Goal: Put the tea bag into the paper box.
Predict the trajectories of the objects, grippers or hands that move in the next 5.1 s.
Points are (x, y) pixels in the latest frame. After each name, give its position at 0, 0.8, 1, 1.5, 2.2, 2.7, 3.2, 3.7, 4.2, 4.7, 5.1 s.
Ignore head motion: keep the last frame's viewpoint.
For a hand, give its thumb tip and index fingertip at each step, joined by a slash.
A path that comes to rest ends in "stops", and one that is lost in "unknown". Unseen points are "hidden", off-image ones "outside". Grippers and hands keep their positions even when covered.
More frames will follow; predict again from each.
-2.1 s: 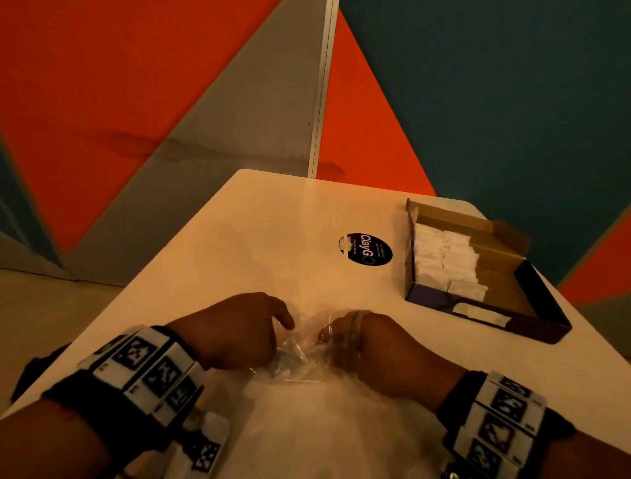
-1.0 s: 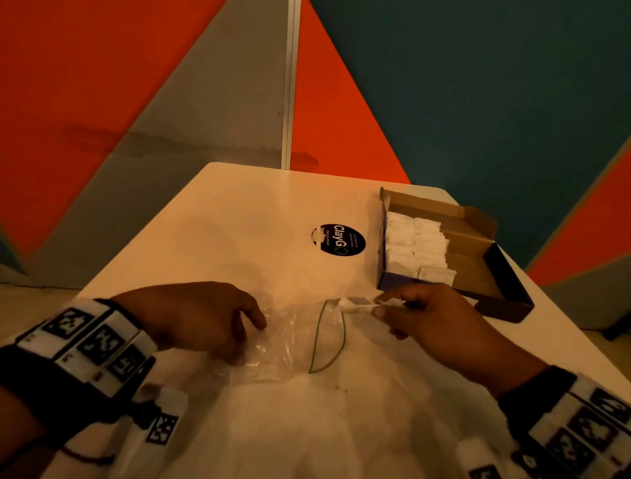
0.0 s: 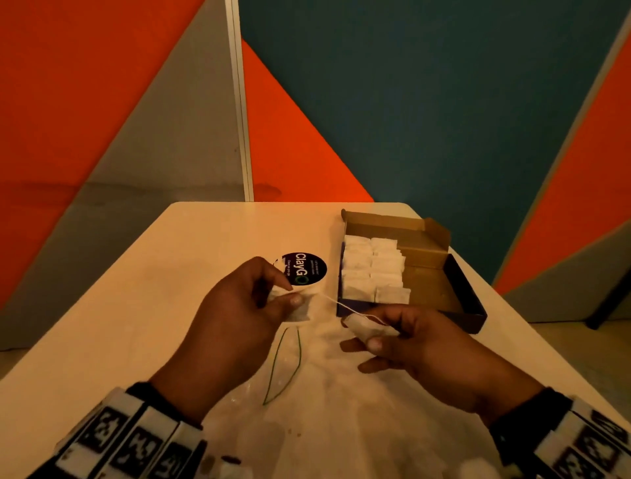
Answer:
small bunch of white tea bags: (330, 314) (348, 326) (354, 322) (319, 302) (322, 306) (229, 218) (330, 304) (310, 305) (335, 299) (340, 309) (309, 314)
left hand: (302, 289)/(289, 289) (348, 335)/(350, 296) (357, 321)/(364, 307) (316, 292)/(332, 285) (310, 292)/(344, 265) (233, 204)/(245, 181) (345, 319)/(337, 302) (313, 291)/(316, 299) (330, 289)/(343, 290) (322, 297)/(338, 291) (311, 307)/(344, 243)
right hand: (361, 338)/(345, 322) (359, 313)/(365, 305) (357, 315)/(373, 309) (365, 331)/(381, 332) (336, 312)/(331, 299) (358, 301)/(357, 287) (338, 311)/(345, 307) (364, 304)/(354, 302) (375, 304)/(376, 281) (376, 288)/(354, 287) (304, 324)/(296, 331)

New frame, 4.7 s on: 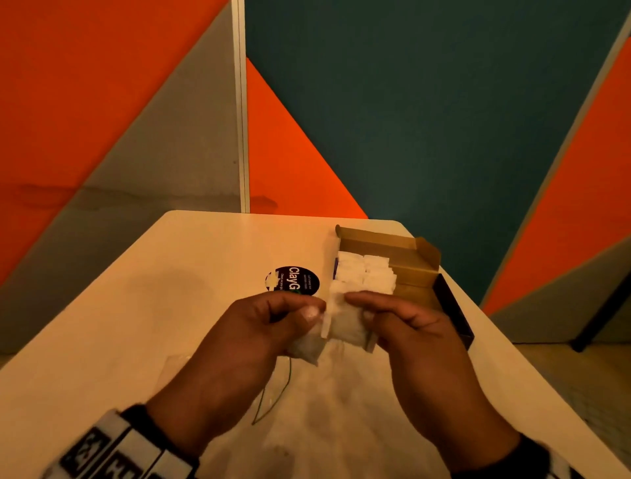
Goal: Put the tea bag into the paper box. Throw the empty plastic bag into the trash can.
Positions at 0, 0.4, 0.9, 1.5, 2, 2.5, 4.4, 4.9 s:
small bunch of white tea bags: (333, 326) (303, 330) (308, 327) (308, 288) (332, 323) (302, 333) hidden hidden
left hand: (316, 313)/(332, 309) (305, 323)/(339, 263) (279, 315)/(294, 315) (298, 278)/(300, 266) (324, 310)/(332, 298) (295, 324)/(301, 311) unknown
right hand: (368, 307)/(348, 306) (297, 340)/(288, 347) (342, 319)/(331, 327) (321, 311)/(308, 314) (334, 317)/(342, 276) (306, 338)/(311, 307) unknown

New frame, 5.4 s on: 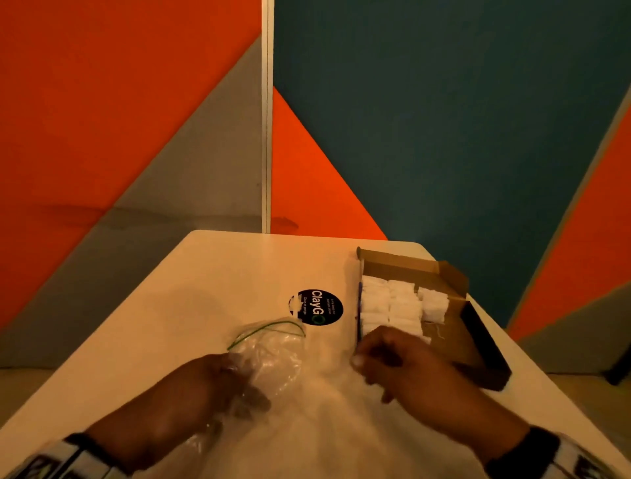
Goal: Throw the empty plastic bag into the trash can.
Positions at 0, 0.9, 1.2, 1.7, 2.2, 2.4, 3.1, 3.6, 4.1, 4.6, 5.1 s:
clear zip plastic bag with green seal: (289, 408) (317, 352) (311, 342) (316, 333) (317, 316) (320, 312) (353, 289) (354, 334) (346, 381) (354, 337) (364, 367)

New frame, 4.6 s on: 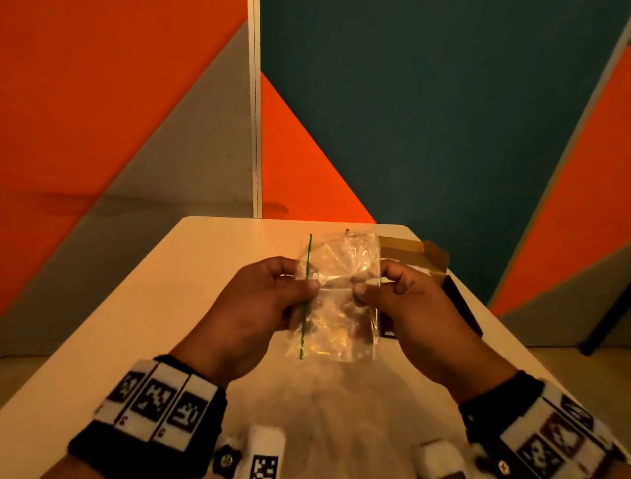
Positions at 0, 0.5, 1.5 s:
clear zip plastic bag with green seal: (338, 296) (347, 320) (343, 306)
left hand: (316, 287)/(317, 277) (298, 291)/(326, 304) (325, 306)/(332, 284)
right hand: (361, 284)/(348, 277) (388, 290)/(367, 294) (357, 306)/(351, 300)

